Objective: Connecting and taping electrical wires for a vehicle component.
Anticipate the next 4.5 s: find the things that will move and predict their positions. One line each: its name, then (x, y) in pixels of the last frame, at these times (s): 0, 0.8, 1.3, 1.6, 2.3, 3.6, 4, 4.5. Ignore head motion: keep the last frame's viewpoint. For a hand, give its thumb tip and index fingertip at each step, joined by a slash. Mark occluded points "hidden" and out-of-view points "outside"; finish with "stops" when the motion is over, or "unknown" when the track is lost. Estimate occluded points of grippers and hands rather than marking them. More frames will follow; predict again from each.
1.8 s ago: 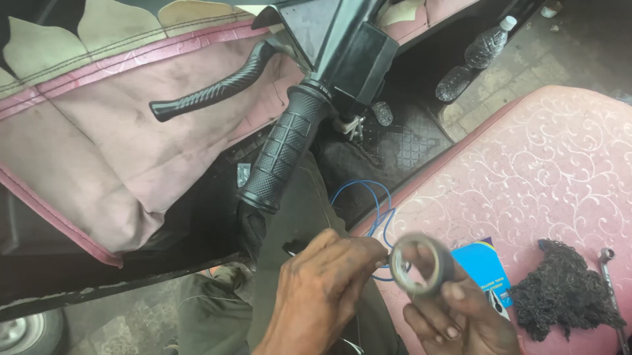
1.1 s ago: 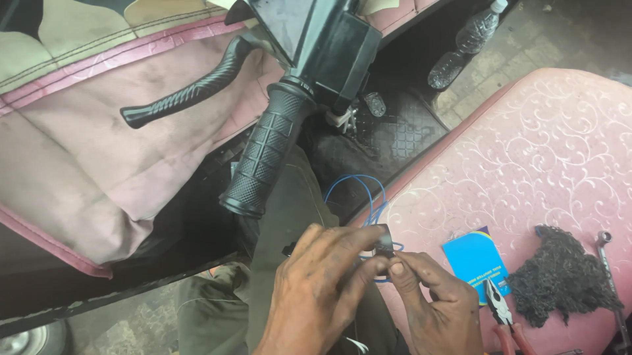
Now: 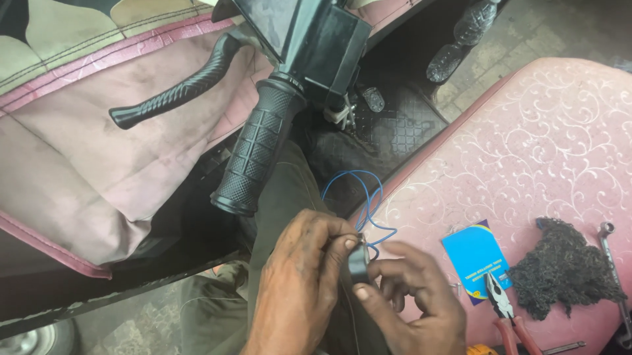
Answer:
black electrical tape roll: (357, 262) (409, 237) (372, 239) (373, 243) (366, 260) (365, 266) (366, 264) (388, 208)
left hand: (346, 241)/(344, 236) (369, 258)/(368, 244) (365, 259)/(366, 238) (358, 254)/(372, 231) (348, 240)/(350, 227) (354, 243)/(357, 233) (351, 238)/(351, 227) (358, 242)/(360, 228)
right hand: (366, 292)/(388, 251) (445, 277)/(441, 201) (366, 275)/(387, 230) (381, 272)/(381, 245) (356, 282)/(383, 248) (387, 260)/(382, 250) (355, 288)/(388, 250) (369, 253)/(408, 182)

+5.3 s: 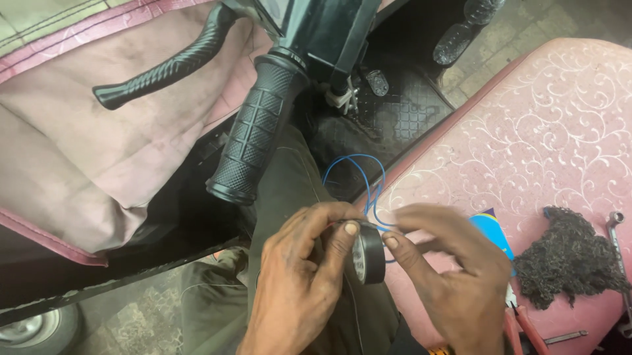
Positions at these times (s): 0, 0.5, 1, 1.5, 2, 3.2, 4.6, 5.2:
black electrical tape roll: (368, 253) (388, 245) (367, 207) (373, 198) (359, 203) (394, 225) (367, 252) (366, 267)
long blue wire: (369, 190) (360, 186) (363, 178) (359, 169) (357, 168) (345, 190) (350, 188) (358, 184)
left hand: (352, 226)/(352, 216) (345, 229)/(345, 216) (345, 223)/(343, 214) (349, 220)/(345, 211) (338, 228)/(343, 228) (370, 265)/(363, 243) (342, 240)/(345, 211) (342, 246)/(337, 241)
right hand: (391, 235)/(402, 217) (431, 260)/(402, 259) (361, 249)/(372, 222) (374, 259)/(400, 244) (350, 254)/(392, 213) (386, 201)/(396, 184) (372, 261)/(365, 248) (352, 283)/(362, 234)

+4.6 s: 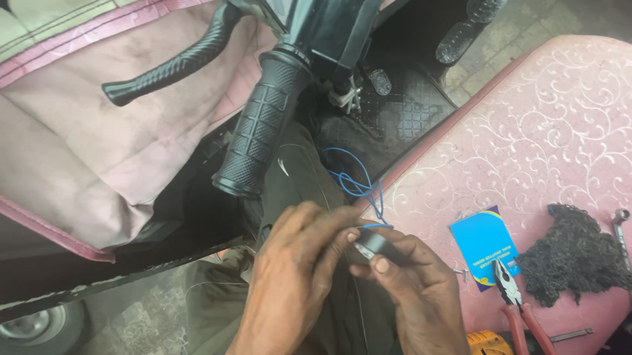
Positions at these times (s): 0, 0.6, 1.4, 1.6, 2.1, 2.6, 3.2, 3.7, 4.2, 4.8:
black electrical tape roll: (375, 250) (374, 265) (378, 280) (353, 327) (512, 194) stops
long blue wire: (360, 187) (368, 183) (367, 178) (343, 169) (361, 178) (360, 180) (358, 186) (350, 185) (353, 190) (347, 187)
left hand: (352, 238)/(355, 209) (351, 245)/(345, 240) (354, 229)/(356, 232) (336, 193)/(336, 196) (352, 222)/(364, 225) (354, 235)/(359, 232) (353, 240)/(357, 246) (355, 241)/(352, 235) (344, 225)/(342, 227) (344, 228)/(342, 232)
right hand: (380, 260)/(373, 247) (359, 282)/(370, 233) (360, 297)/(364, 267) (416, 297)/(419, 273) (462, 210)/(477, 182) (381, 238)/(379, 232) (361, 248)/(366, 240) (367, 231)/(365, 229) (386, 215)/(387, 209) (357, 239)/(357, 227)

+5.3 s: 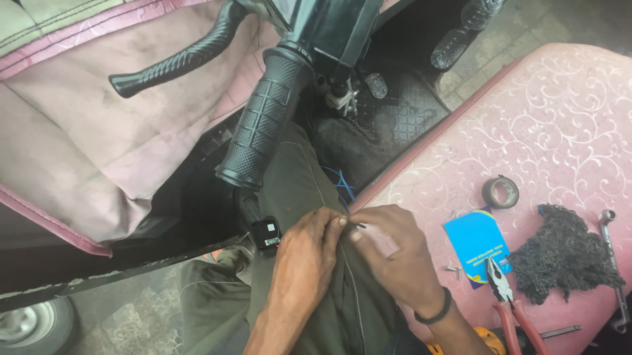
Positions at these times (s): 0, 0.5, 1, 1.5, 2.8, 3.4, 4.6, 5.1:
long blue wire: (343, 184) (347, 183) (341, 191) (354, 183) (371, 187) (392, 202) (358, 243) (400, 217)
small black wired module: (267, 234) (266, 227) (265, 221) (272, 236) hidden hidden (361, 268) (361, 268)
left hand: (339, 219)/(336, 221) (314, 220)/(315, 203) (275, 220)/(276, 203) (298, 244)/(288, 210) (311, 259)/(316, 250) (359, 230)/(363, 204) (189, 222)/(193, 206) (380, 246)/(381, 204)
right hand: (358, 230)/(356, 217) (368, 222)/(368, 226) (345, 254)/(343, 242) (364, 237)/(367, 236) (385, 239)/(388, 227) (514, 257)/(493, 247) (593, 239)/(580, 255) (490, 252)/(470, 250)

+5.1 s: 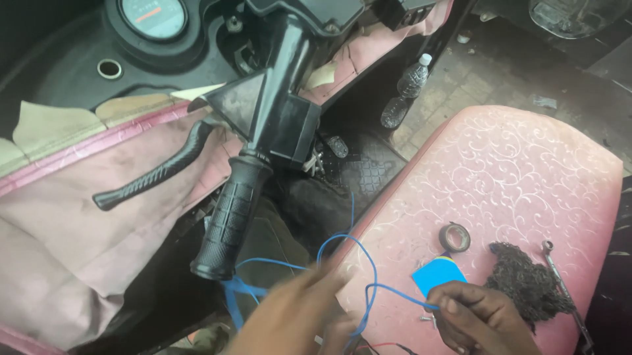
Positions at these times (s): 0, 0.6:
long blue wire: (367, 281) (354, 288)
left hand: (349, 317)/(346, 276) (340, 305)/(335, 294)
right hand: (449, 304)/(434, 303) (482, 267)/(476, 275)

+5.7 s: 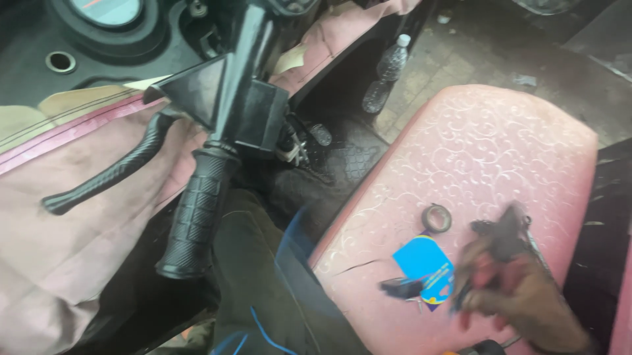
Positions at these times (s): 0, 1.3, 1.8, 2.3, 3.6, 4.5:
long blue wire: (281, 266) hidden hidden (312, 329) (332, 314) (333, 316)
red-handled pliers: (489, 261) (391, 311) (363, 305) (355, 322) (366, 301) (359, 307)
right hand: (462, 306)/(472, 280) (388, 314)/(377, 316) (358, 330)/(346, 316) (365, 334)/(344, 313) (362, 328)/(351, 274) (352, 326)/(342, 279)

